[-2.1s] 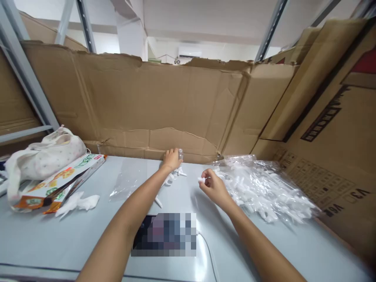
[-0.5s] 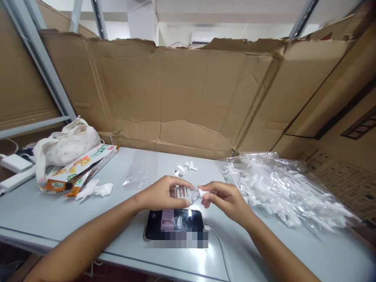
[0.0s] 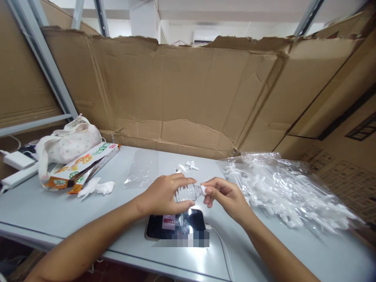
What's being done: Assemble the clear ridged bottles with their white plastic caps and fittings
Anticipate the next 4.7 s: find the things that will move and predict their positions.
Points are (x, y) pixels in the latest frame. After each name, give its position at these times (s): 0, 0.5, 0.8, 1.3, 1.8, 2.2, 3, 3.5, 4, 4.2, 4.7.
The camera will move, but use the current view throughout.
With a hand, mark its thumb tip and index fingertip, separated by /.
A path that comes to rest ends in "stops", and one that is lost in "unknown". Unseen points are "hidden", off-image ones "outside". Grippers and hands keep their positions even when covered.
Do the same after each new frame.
clear ridged bottle: (186, 193) (185, 194) (189, 193) (186, 191) (189, 192) (190, 192) (191, 194) (186, 194) (186, 195) (187, 195) (194, 217)
white nozzle cap: (204, 190) (204, 193) (205, 192) (204, 187) (205, 191) (205, 192) (205, 190) (207, 192) (206, 196) (205, 194) (221, 217)
left hand: (192, 203)/(197, 183) (191, 203)/(198, 194) (188, 198)/(198, 187) (191, 199)/(196, 180) (188, 192)/(200, 186) (187, 194)/(198, 188) (192, 200)/(199, 184) (194, 206)/(200, 185) (194, 211)/(201, 189) (190, 204)/(197, 186) (205, 226)/(210, 222)
right hand: (206, 188)/(203, 190) (203, 196)/(200, 194) (205, 182)/(206, 198) (204, 186)/(204, 189) (204, 182)/(207, 200) (203, 186)/(208, 201) (205, 181)/(206, 198) (201, 194)/(203, 196) (201, 201)/(204, 202) (198, 194)/(215, 205) (221, 218)/(224, 225)

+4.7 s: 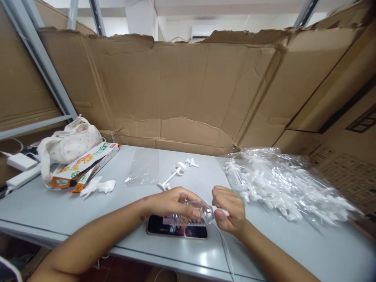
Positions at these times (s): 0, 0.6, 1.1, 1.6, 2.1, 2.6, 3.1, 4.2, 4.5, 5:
clear ridged bottle: (193, 211) (196, 195) (199, 187) (200, 189) (196, 184) (213, 169) (211, 169) (216, 174) (214, 178) (213, 178)
white nozzle cap: (219, 211) (218, 193) (219, 185) (216, 185) (212, 180) (230, 157) (231, 166) (237, 177) (239, 181) (235, 180)
white plunger cap with finger rings: (176, 172) (176, 172) (176, 172) (176, 172) (176, 172) (181, 168) (184, 165) (194, 175) (192, 177) (196, 175)
left hand: (203, 220)/(209, 216) (198, 190)/(203, 181) (200, 199)/(200, 175) (200, 202)/(198, 179) (199, 188)/(198, 178) (199, 168)/(202, 159) (180, 169)/(177, 171) (187, 179)/(183, 178) (183, 180)/(184, 182) (185, 174)/(189, 172)
right hand: (218, 211)/(222, 219) (220, 182)/(224, 200) (222, 174)/(223, 190) (216, 175)/(216, 189) (217, 168)/(216, 186) (214, 169)/(211, 166) (213, 170)/(216, 161) (217, 177)/(218, 169) (210, 183)/(214, 170) (214, 172)/(211, 172)

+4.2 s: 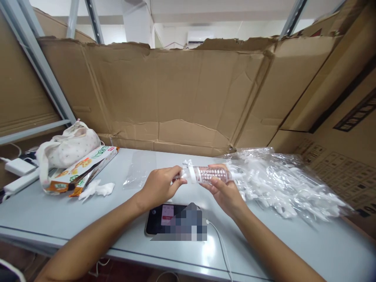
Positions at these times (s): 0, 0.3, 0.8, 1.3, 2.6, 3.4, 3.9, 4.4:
clear ridged bottle: (211, 174) (209, 178) (209, 177) (217, 158) (181, 156) (186, 164) (173, 177) (174, 179)
white nozzle cap: (231, 176) (232, 180) (229, 179) (242, 152) (166, 145) (172, 159) (160, 176) hidden
white plunger cap with finger rings: (189, 175) (187, 177) (192, 175) (197, 162) (196, 169) (205, 170) (190, 181) (187, 183)
small clear plastic bag: (140, 169) (140, 169) (140, 169) (140, 169) (140, 169) (140, 169) (140, 169) (150, 170)
left hand: (183, 179)/(180, 178) (180, 181)/(181, 182) (182, 174)/(186, 173) (194, 167)/(195, 166) (201, 174)/(196, 165) (157, 184)/(161, 175) (139, 191)/(146, 189) (151, 185)/(151, 185)
right hand: (211, 177)/(213, 168) (206, 182)/(209, 170) (209, 172)/(207, 172) (227, 173)/(220, 162) (204, 180)/(198, 182) (220, 171)/(207, 168) (201, 179)/(190, 178) (196, 181)/(187, 181)

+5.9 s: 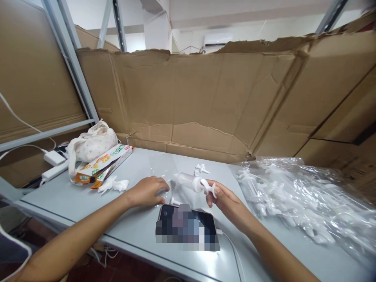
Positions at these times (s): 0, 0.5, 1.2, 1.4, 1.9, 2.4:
clear ridged bottle: (186, 181) (185, 193) (184, 189) (189, 187) (202, 179) (196, 192)
white nozzle cap: hidden (173, 192) hidden hidden hidden (179, 203)
white plunger cap with finger rings: (202, 186) (203, 193) (196, 196) (199, 192) (218, 182) (218, 177)
small clear plastic bag: (163, 174) (164, 176) (175, 177) (185, 184) (214, 183) (219, 176)
left hand: (164, 201)/(170, 192) (164, 192)/(163, 190) (174, 179)/(174, 182) (184, 179)/(186, 182) (208, 199)/(220, 177) (210, 150)/(215, 150)
right hand: (216, 185)/(200, 184) (214, 189)/(200, 192) (209, 202)/(194, 197) (213, 200)/(199, 191) (235, 185)/(218, 175) (266, 185)/(235, 167)

